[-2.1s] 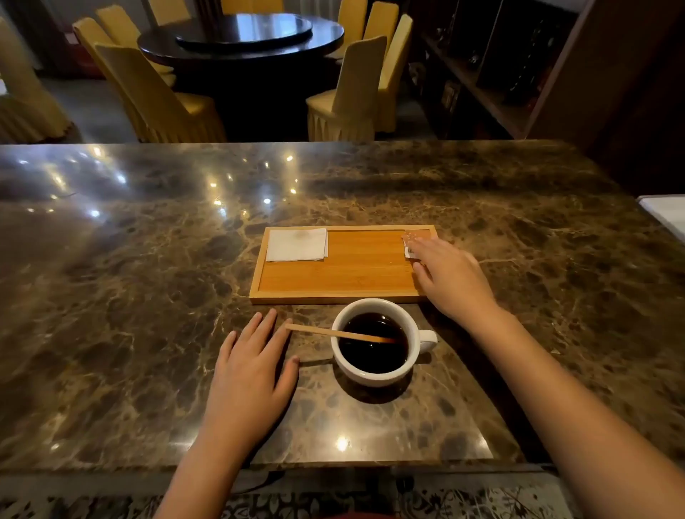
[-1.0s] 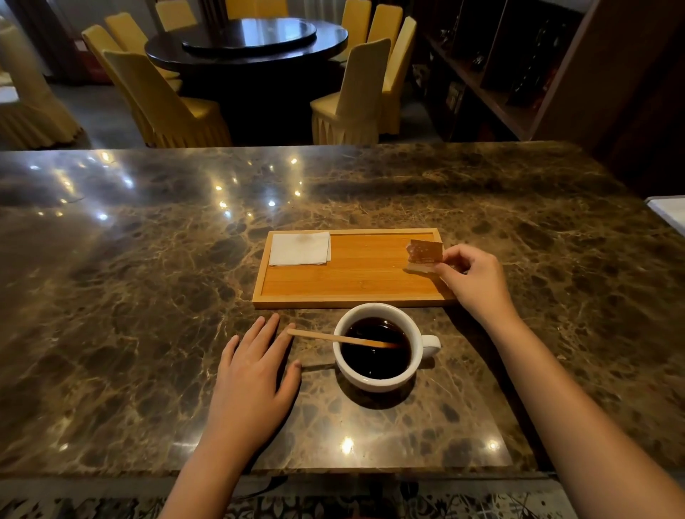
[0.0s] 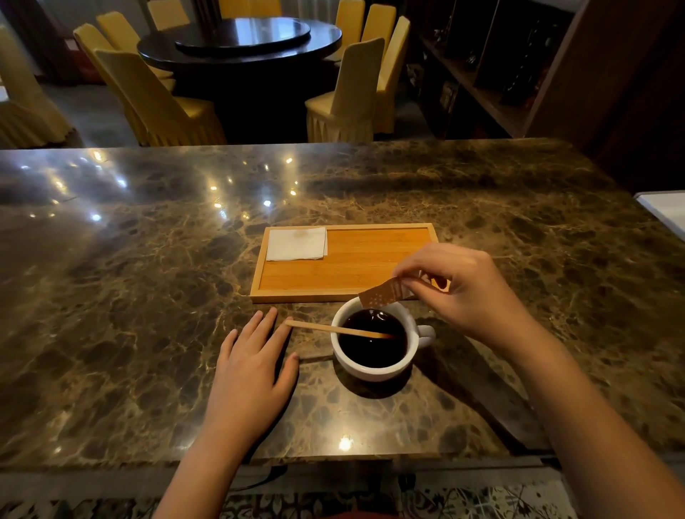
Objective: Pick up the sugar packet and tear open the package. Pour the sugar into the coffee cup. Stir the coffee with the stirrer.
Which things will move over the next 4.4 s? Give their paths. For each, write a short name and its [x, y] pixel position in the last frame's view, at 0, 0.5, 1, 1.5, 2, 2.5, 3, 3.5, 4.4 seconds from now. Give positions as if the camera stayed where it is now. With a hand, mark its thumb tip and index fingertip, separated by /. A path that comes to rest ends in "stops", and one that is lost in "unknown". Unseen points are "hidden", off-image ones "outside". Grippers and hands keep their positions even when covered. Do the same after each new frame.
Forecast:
brown and white sugar packet: [385, 293] [407, 263] [420, 242] [411, 244] [408, 240] [414, 241] stops
wooden stirrer: [339, 330] [339, 330] [339, 330] [339, 330] [339, 330] [367, 314] [392, 299] [397, 320] [399, 319]
right hand: [403, 283]/[392, 274] [422, 264]/[415, 259] [431, 247]/[433, 243] [412, 264]/[407, 243] [403, 252]/[398, 232] [290, 328]/[289, 314] [389, 275]/[380, 266] [418, 307]/[411, 300] [422, 315]/[408, 309]

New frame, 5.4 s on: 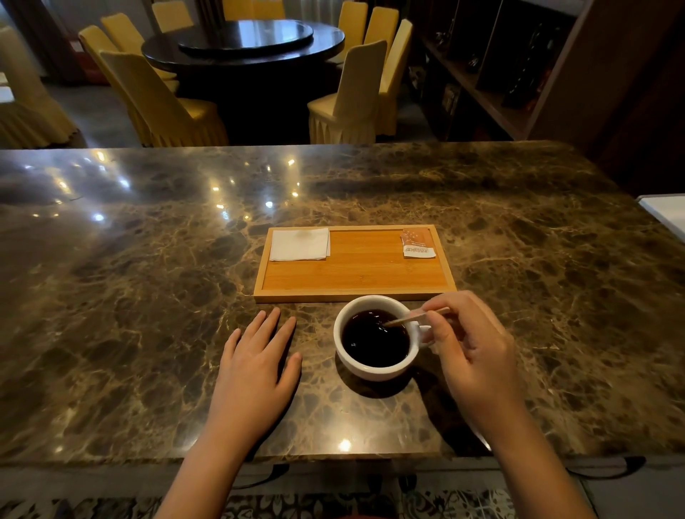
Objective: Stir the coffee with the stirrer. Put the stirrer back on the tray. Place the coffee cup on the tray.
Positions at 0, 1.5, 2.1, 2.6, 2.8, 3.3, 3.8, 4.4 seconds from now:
wooden stirrer: [415, 316] [451, 308] [389, 219] [295, 251] [290, 263] [292, 274] stops
right hand: [434, 313]/[419, 313] [481, 291]/[466, 285] [410, 204]/[400, 191] [301, 266]/[288, 259] [298, 283]/[288, 279] [325, 275]/[322, 267] [427, 322]/[413, 317] [418, 329]/[416, 350]

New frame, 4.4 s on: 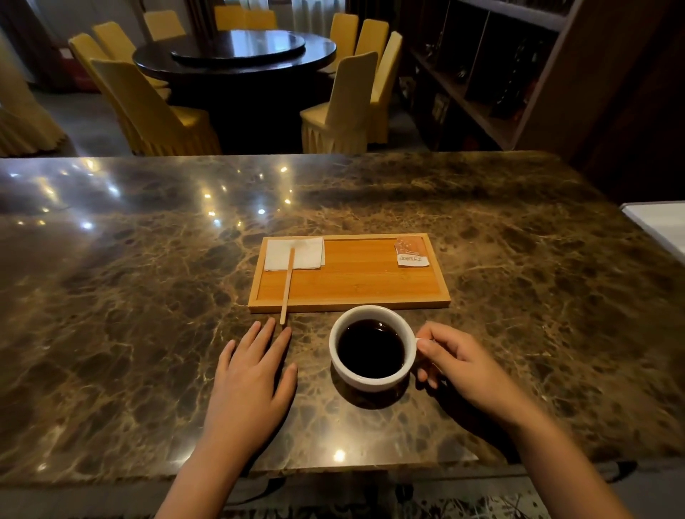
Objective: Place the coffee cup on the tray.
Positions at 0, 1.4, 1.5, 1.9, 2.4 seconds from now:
white coffee cup: [371, 348] [367, 262] [368, 262] [367, 260] [361, 248]
right hand: [414, 338]/[412, 359] [405, 261]/[394, 274] [407, 261]/[399, 267] [403, 255]/[401, 258] [396, 239]/[394, 237]

